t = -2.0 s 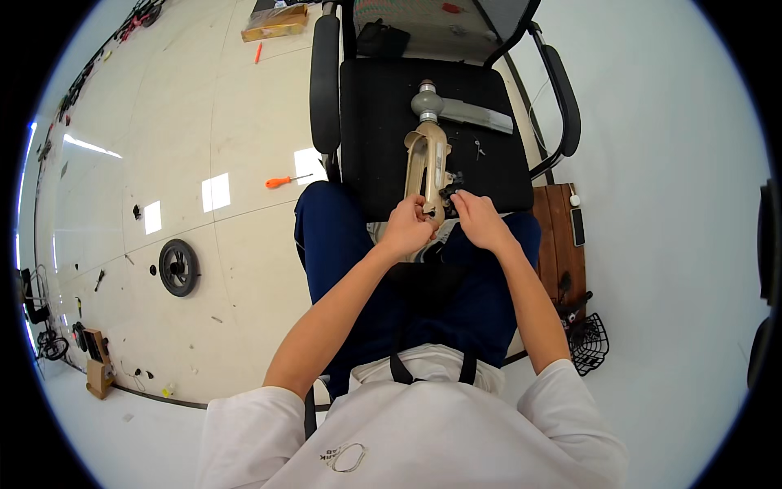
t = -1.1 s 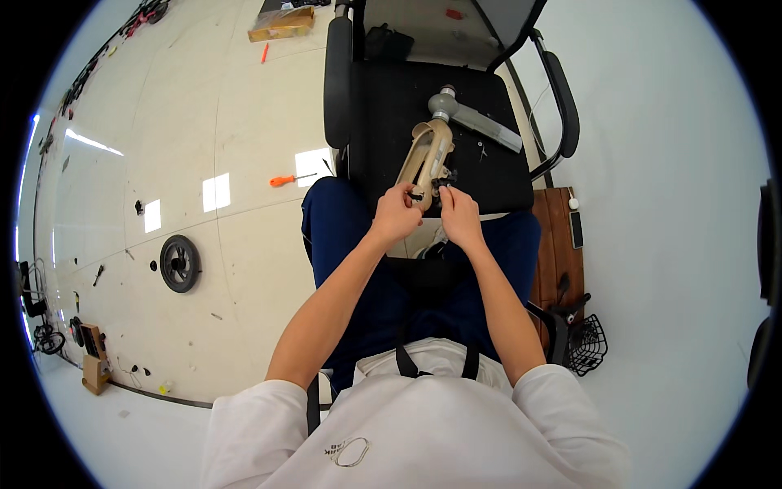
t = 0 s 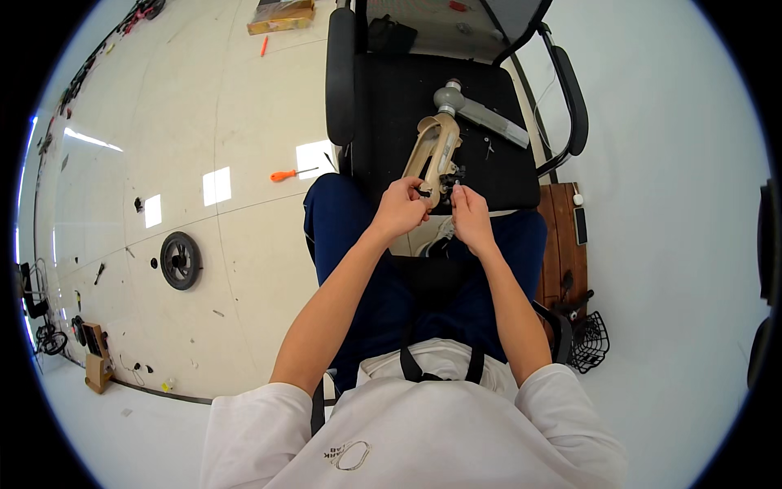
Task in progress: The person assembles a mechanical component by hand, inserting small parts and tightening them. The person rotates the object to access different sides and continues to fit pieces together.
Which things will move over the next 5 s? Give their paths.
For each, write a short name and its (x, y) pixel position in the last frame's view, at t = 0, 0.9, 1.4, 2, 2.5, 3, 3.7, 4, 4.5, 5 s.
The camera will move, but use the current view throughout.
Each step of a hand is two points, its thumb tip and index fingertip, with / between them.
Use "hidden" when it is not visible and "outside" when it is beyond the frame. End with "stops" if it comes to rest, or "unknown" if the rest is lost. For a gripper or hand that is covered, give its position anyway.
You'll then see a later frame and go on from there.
beige scooter fork with grey stem and brake caliper: (441, 139) (444, 140) (442, 138) (441, 138) (431, 128) (438, 131) (448, 118) (446, 117) (472, 134) (472, 118)
long black hex key: (453, 188) (463, 194) (457, 191) (460, 182) (438, 190) (442, 193) (477, 170) stops
left hand: (429, 202)/(423, 185) (440, 208)/(435, 194) (434, 206)/(430, 191) (454, 208)/(452, 203) (442, 129)/(417, 144) (457, 133)/(426, 143) (457, 119)/(437, 133) (451, 120)/(437, 133) (491, 144)/(473, 147) (463, 139)/(467, 125)
right hand: (457, 188)/(454, 207) (465, 193)/(462, 208) (456, 194)/(461, 198) (467, 189)/(477, 190) (445, 197)/(457, 198) (448, 205)/(466, 197) (530, 151)/(518, 154) (511, 120)/(499, 129) (509, 126)/(509, 128) (677, 334)/(694, 321)

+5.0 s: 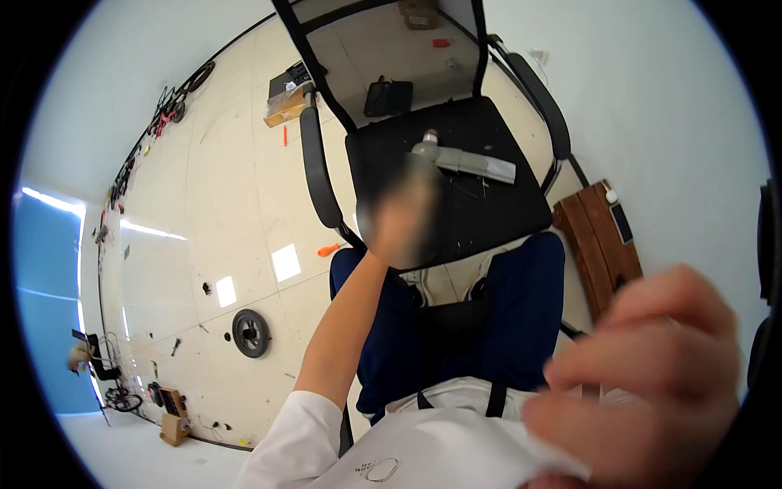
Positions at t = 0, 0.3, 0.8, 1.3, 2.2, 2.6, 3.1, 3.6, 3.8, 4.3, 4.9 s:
beige scooter fork with grey stem and brake caliper: (419, 183) (411, 194) (417, 194) (413, 196) (423, 208) (417, 205) (416, 208) stops
long black hex key: (463, 188) hidden hidden hidden (457, 203) (474, 237) (440, 240) (435, 246) (432, 249) (458, 225) (438, 216)
left hand: (417, 207)/(417, 192) (408, 221)/(409, 205) (413, 224)/(413, 208) (421, 223)/(417, 208) (415, 252)/(419, 264) (402, 246)/(414, 260) (404, 250)/(417, 260) stops
right hand: (543, 432)/(569, 415) (635, 454)/(661, 439) (606, 449)/(640, 427) (523, 461)/(572, 444) (463, 211)/(466, 204) (466, 237)/(470, 233) (435, 244)/(443, 255) (431, 255)/(438, 253) (429, 265)/(436, 261) (462, 187)/(462, 218) (430, 206)/(441, 229)

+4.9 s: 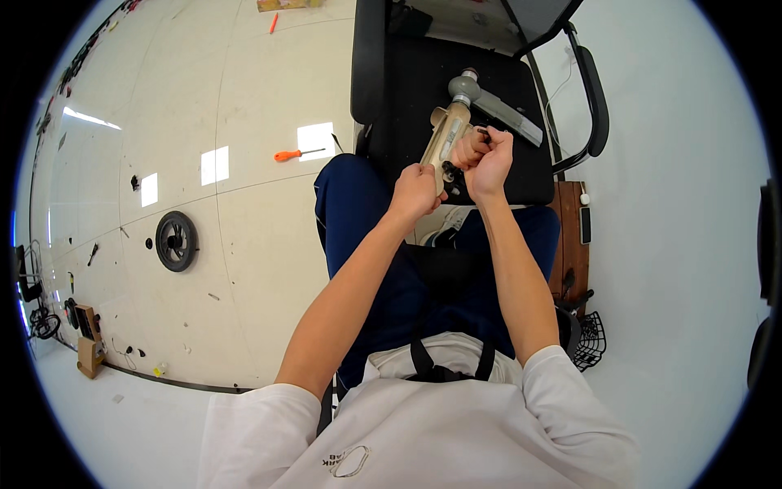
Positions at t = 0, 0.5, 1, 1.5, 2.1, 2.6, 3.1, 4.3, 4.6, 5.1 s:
beige scooter fork with grey stem and brake caliper: (452, 126) (451, 126) (449, 125) (436, 132) (442, 131) (445, 136) (431, 135) (440, 138) (435, 135) (431, 136)
long black hex key: (479, 139) (461, 157) hidden hidden hidden hidden hidden (454, 183) (453, 192) (451, 206)
left hand: (430, 164)/(437, 179) (428, 165)/(434, 179) (435, 177)/(431, 177) (425, 148)/(414, 154) (437, 170)/(433, 163) (422, 177)/(416, 172) (418, 174)/(414, 169) (436, 183)/(424, 193) (423, 177)/(412, 186) (416, 188)/(402, 178)
right hand: (492, 126)/(489, 154) (475, 151)/(469, 144) (477, 175)/(466, 162) (451, 148)/(437, 144) (457, 155)/(449, 144) (432, 145)/(414, 144) (425, 142)/(409, 139) (458, 185)/(459, 167) (434, 194)/(429, 173) (446, 208)/(438, 206)

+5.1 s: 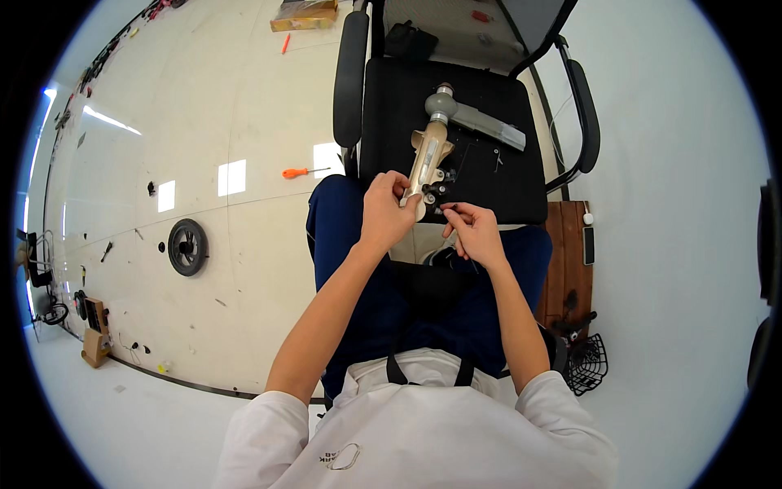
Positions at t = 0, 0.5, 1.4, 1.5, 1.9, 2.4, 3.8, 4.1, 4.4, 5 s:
beige scooter fork with grey stem and brake caliper: (433, 144) (434, 146) (438, 153) (441, 158) (438, 146) (439, 148) (429, 146) (433, 154) (418, 144) (421, 147)
long black hex key: (453, 211) (457, 206) (460, 202) (460, 202) (461, 200) (449, 196) (447, 209) (452, 212) (429, 193) (440, 175)
left hand: (418, 194)/(406, 185) (425, 195)/(419, 210) (435, 231)/(429, 220) (439, 200)/(441, 216) (441, 185)/(443, 199) (444, 181)/(444, 193) (436, 211)/(410, 164) (436, 212)/(411, 172) (420, 207)/(397, 175) (414, 219)/(397, 175)
right hand: (447, 214)/(441, 212) (457, 205)/(457, 205) (450, 204)/(453, 210) (454, 204)/(456, 204) (452, 194)/(455, 186) (450, 194)/(453, 193) (451, 222)/(458, 214) (450, 217)/(458, 211) (431, 211)/(446, 194) (438, 105)/(439, 122)

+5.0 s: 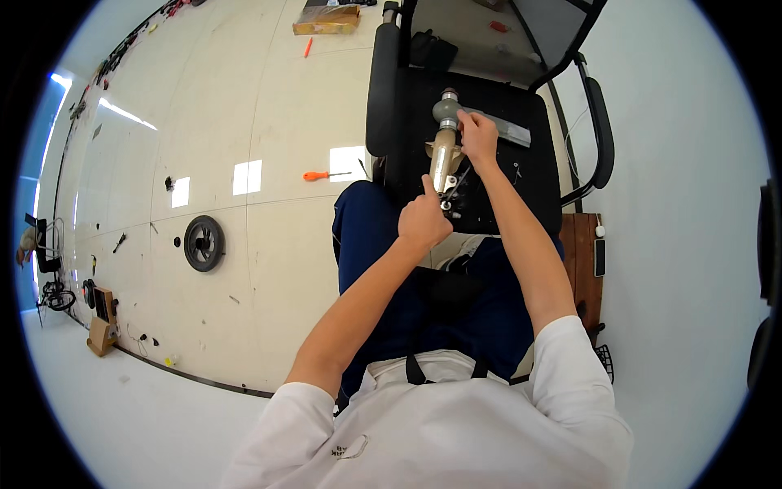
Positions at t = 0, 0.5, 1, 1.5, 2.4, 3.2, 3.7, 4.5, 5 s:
beige scooter fork with grey stem and brake caliper: (444, 150) (446, 150) (449, 152) (449, 154) (449, 154) (442, 155) (448, 150) (443, 149) (429, 136)
long black hex key: (462, 177) (441, 183) hidden hidden (449, 200) hidden hidden (457, 221) (452, 204)
left hand: (436, 220)/(421, 177) (442, 219)/(427, 179) (455, 219)/(448, 196) (456, 221)/(449, 207) (459, 250)/(454, 235) (458, 241)/(454, 236) (448, 209)/(449, 210) (438, 208)/(448, 220) (420, 193)/(430, 202)
right hand: (460, 110)/(460, 127) (413, 134)/(420, 138) (393, 179)/(402, 176) (392, 191)/(401, 192) (395, 188)/(405, 192) (419, 241)/(428, 234) (401, 220)/(397, 204) (461, 247)/(465, 217) (461, 229)/(461, 216)

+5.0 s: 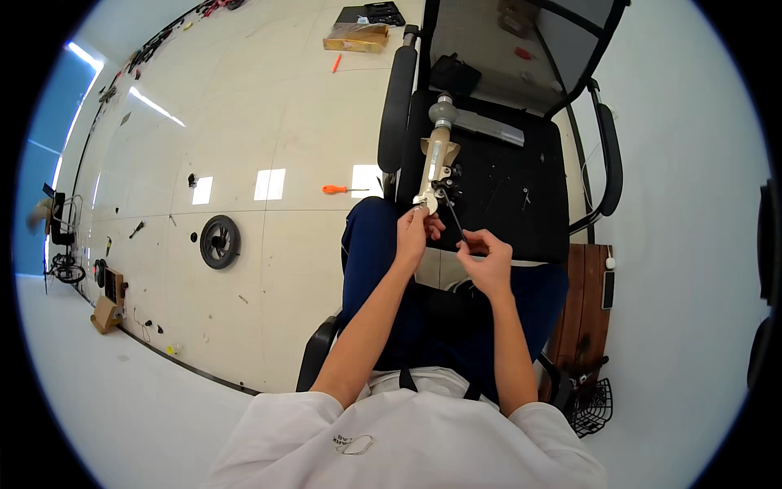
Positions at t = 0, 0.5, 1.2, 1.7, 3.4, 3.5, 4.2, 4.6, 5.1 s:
beige scooter fork with grey stem and brake caliper: (437, 150) (442, 158) (444, 167) stops
long black hex key: (456, 219) (457, 229) (449, 249) (462, 242) (450, 261) (450, 261) (458, 239) (453, 199) (445, 199)
left hand: (426, 207)/(436, 216) (442, 208)/(443, 212) (432, 238)/(417, 214) (437, 237)/(423, 220) (435, 244)/(416, 236) (436, 243)/(415, 230) (436, 245)/(416, 209) (434, 244)/(415, 209) (446, 249)/(422, 215)
right hand: (463, 244)/(464, 231) (461, 255)/(461, 244) (449, 278)/(452, 266) (473, 270)/(473, 259) (457, 289)/(458, 278) (457, 289)/(458, 278) (483, 263)/(478, 251) (470, 182)/(469, 175) (438, 185)/(444, 167)

